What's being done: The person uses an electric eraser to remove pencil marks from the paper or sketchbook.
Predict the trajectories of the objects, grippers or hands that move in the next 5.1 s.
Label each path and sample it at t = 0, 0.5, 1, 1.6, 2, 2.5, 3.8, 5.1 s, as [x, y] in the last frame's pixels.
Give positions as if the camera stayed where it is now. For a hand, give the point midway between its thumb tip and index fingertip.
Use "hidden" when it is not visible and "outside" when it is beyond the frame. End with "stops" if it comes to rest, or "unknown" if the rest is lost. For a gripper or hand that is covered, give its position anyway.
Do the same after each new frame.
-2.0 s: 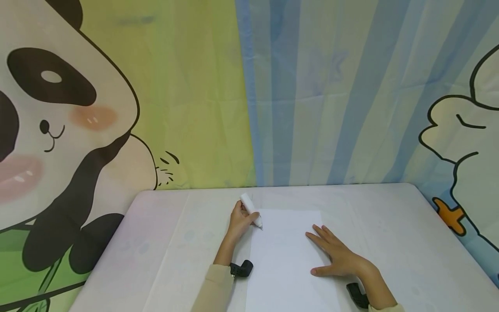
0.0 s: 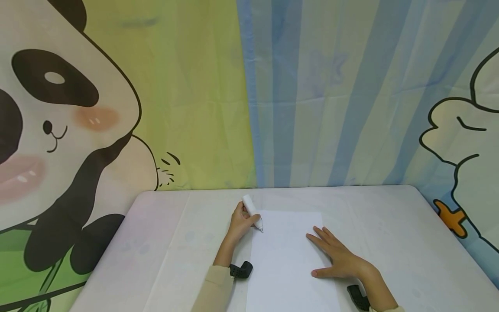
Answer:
white electric eraser: [253, 211] [252, 212] [252, 212] [253, 212] [254, 213] [253, 212] [251, 211] [240, 222]
left hand: [252, 210] [252, 210] [253, 210] [253, 210] [253, 211] [253, 210] [251, 209] [241, 220]

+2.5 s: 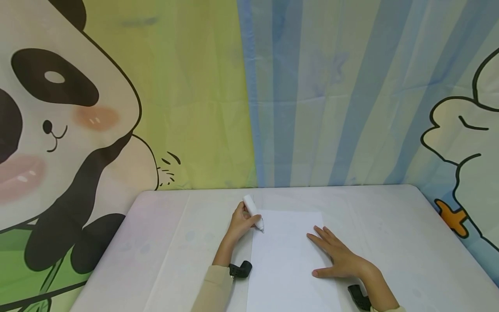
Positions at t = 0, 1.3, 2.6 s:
white electric eraser: [253, 211] [251, 211] [240, 221]
left hand: [254, 210] [252, 209] [241, 220]

